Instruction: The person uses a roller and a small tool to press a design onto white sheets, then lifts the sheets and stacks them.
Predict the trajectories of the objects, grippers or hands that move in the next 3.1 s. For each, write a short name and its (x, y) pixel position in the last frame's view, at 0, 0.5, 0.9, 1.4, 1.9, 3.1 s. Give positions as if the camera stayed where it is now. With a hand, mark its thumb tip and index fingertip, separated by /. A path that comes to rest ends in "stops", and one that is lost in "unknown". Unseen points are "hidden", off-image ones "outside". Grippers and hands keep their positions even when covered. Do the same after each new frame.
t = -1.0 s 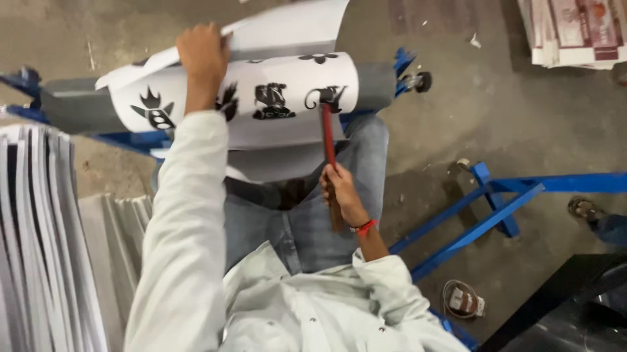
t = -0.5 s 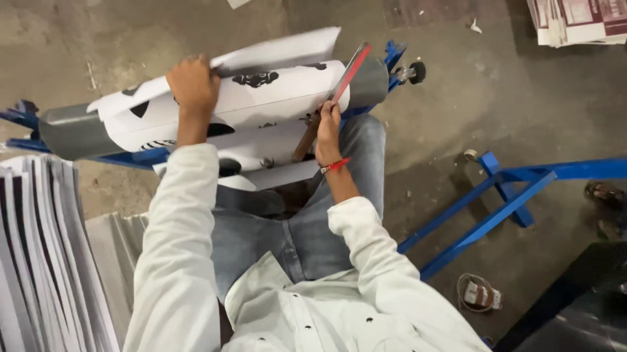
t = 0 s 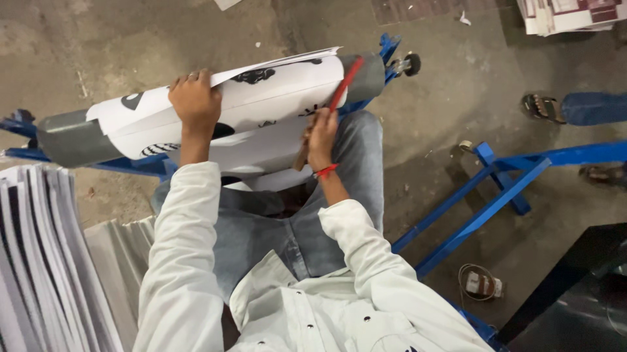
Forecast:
red flat tool with wooden handle: (329, 111) (229, 160) (290, 151) (312, 149) (321, 141) (281, 156)
bunch of white sheets with black designs: (220, 88) (219, 99) (217, 102) (209, 57) (213, 69) (221, 104)
left hand: (211, 86)/(208, 76) (216, 118)/(210, 96) (224, 132)/(203, 102) (199, 67)/(187, 54) (202, 70)/(195, 61) (213, 108)/(198, 90)
right hand: (323, 112)/(316, 116) (219, 163)/(213, 157) (284, 140)/(285, 151) (307, 145)/(303, 155) (318, 135)/(312, 145) (273, 142)/(273, 154)

